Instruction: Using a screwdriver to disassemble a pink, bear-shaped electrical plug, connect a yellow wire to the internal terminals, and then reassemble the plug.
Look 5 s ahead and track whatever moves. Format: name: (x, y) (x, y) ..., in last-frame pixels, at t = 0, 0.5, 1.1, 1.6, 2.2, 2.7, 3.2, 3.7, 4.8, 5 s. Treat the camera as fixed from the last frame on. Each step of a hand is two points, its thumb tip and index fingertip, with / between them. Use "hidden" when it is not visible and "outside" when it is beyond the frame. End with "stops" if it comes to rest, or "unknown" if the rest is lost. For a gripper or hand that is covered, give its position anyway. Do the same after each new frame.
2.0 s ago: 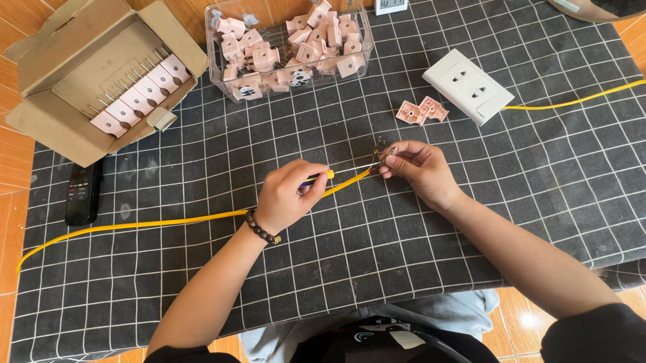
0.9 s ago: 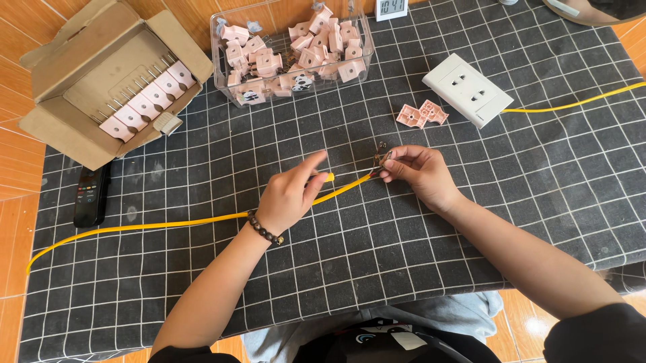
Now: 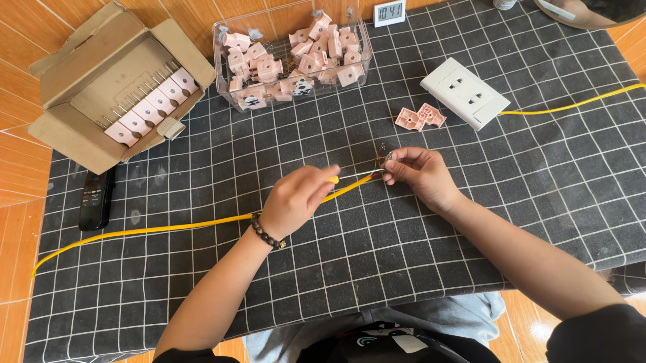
yellow-handled screwdriver: (333, 179) (341, 178) (341, 179) (345, 181) (312, 166) (312, 169) (312, 169) (312, 169) (329, 177) (331, 179)
yellow wire: (212, 223) (212, 223) (212, 223) (212, 223) (211, 223) (213, 226) (213, 235) (215, 236) (213, 226) (213, 226)
left hand: (331, 183)/(340, 169) (332, 184)/(343, 179) (334, 187)/(343, 178) (334, 186)/(344, 179) (312, 170)/(314, 160) (347, 196)/(358, 183) (350, 198)/(362, 185) (350, 198)/(361, 185) (328, 177)/(332, 171) (328, 177)/(332, 173)
right hand: (385, 163)/(385, 163) (387, 160)/(387, 160) (384, 164)/(384, 163) (384, 163)/(384, 162) (387, 160)/(387, 159) (394, 157)/(392, 153) (394, 160)/(392, 155) (397, 156)/(393, 154) (393, 157)/(391, 153) (390, 160)/(391, 156)

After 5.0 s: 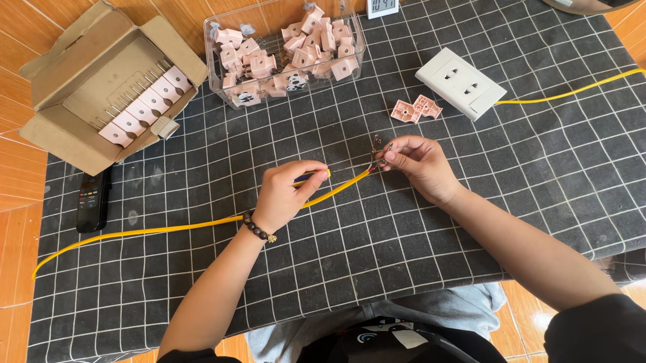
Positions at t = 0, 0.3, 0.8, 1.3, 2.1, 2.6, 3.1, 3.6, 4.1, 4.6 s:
yellow-handled screwdriver: (326, 173) (324, 177) (323, 184) (305, 156) (305, 164) stops
pink plug base half: (428, 107) (428, 107) (428, 107) (428, 107) (428, 107) (423, 106) (415, 121) (413, 124) (411, 135) (407, 133)
left hand: (324, 171)/(328, 167) (317, 167)/(324, 168) (331, 185)/(339, 180) (305, 159)/(308, 153) (345, 195)/(353, 176) (345, 195)/(354, 177) (346, 195)/(355, 184) (348, 200)/(358, 186) (346, 198)/(357, 184) (346, 193)/(356, 177)
right hand: (387, 153)/(387, 149) (380, 162)/(382, 159) (377, 165)/(379, 162) (379, 160)/(379, 156) (411, 133)/(412, 111) (395, 149)/(407, 114) (420, 133)/(421, 114) (422, 136)/(425, 126) (421, 146)/(418, 132) (401, 139)/(402, 131)

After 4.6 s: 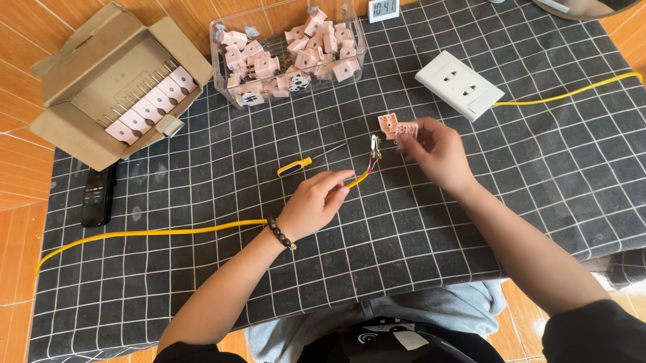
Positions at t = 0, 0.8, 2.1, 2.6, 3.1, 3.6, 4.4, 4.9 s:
yellow wire: (212, 229) (218, 237) (225, 230) (225, 242) (225, 235) (220, 240) (220, 244) (220, 251)
metal plug prongs: (374, 149) (376, 155) (382, 154) (385, 152) (385, 152) (369, 176) (368, 188) (364, 197)
pink plug base half: (406, 132) (377, 159) (381, 161) (381, 160) (382, 161) (367, 183) (364, 199) (362, 208)
left hand: (346, 189)/(355, 174) (341, 190)/(359, 176) (342, 193)/(362, 177) (349, 200)/(371, 180) (347, 200)/(368, 179) (355, 186)/(358, 166) (359, 194)/(363, 190) (360, 204)/(361, 196)
right hand: (400, 137)/(401, 130) (373, 172)/(364, 152) (375, 162)/(367, 156) (379, 155)/(368, 151) (381, 158)/(372, 158) (363, 186)/(361, 187) (361, 204)/(353, 204) (360, 213)/(358, 217)

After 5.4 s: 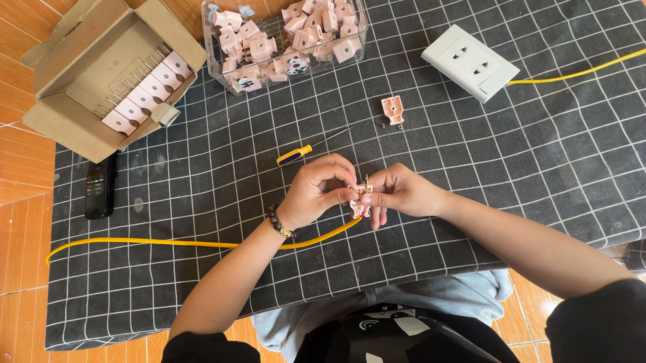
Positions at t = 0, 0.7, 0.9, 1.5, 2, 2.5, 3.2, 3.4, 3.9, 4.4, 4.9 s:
left hand: (359, 193)/(356, 187) (362, 181)/(355, 184) (362, 180)/(356, 184) (358, 176)/(362, 181) (357, 191)/(362, 192) (361, 187)/(362, 193) (361, 187)/(364, 189) (361, 191)/(362, 192) (358, 184)/(359, 178) stops

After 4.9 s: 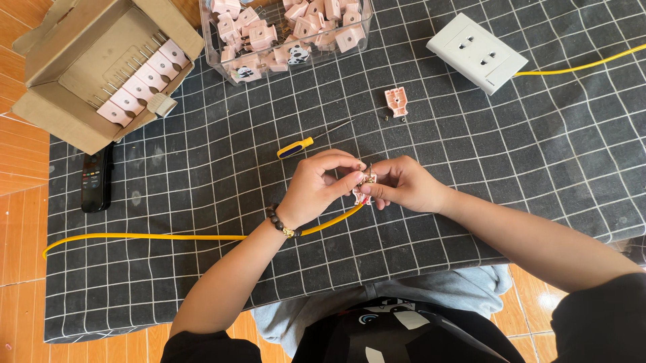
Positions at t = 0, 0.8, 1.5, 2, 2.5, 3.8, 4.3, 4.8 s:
yellow wire: (216, 238) (211, 237) (213, 233) (214, 230) (215, 213) (215, 219) stops
metal plug prongs: (368, 176) (368, 173) (371, 164) (385, 139) (394, 120) (376, 127) (376, 131) (376, 134)
pink plug base half: (364, 189) (365, 185) (367, 176) (375, 153) (386, 137) (381, 149) stops
pink plug cover half: (397, 101) (397, 101) (397, 101) (397, 101) (397, 101) (374, 144) stops
left hand: (362, 176)/(365, 169) (361, 174)/(362, 165) (358, 163)/(363, 156) (364, 172)/(369, 168) (367, 137)/(368, 154) (370, 162)/(380, 138) stops
right hand: (360, 192)/(362, 197) (358, 186)/(360, 193) (358, 175)/(356, 181) (372, 148)/(370, 163) (387, 128)/(376, 132) (367, 143)/(360, 145) (370, 147)/(363, 147) (369, 150)/(363, 145)

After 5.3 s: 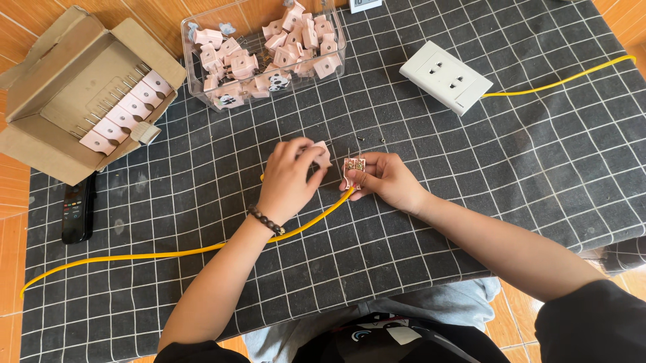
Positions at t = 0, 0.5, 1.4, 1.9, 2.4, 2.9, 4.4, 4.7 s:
metal plug prongs: (354, 161) (349, 172) (342, 172) (340, 168) (342, 168) (345, 170) stops
pink plug base half: (353, 171) (349, 178) (344, 181) (343, 187) (345, 184) (346, 181) stops
left hand: (321, 170)/(321, 151) (361, 184)/(347, 148) (352, 176)/(348, 156) (342, 180)/(351, 180) (338, 183)/(349, 180) (324, 173)/(326, 147) (339, 166)/(341, 160) (328, 160)/(325, 149)
right hand: (347, 174)/(340, 169) (344, 185)/(338, 175) (341, 190)/(335, 180) (339, 193)/(334, 182) (339, 188)/(334, 179) (342, 185)/(334, 177) stops

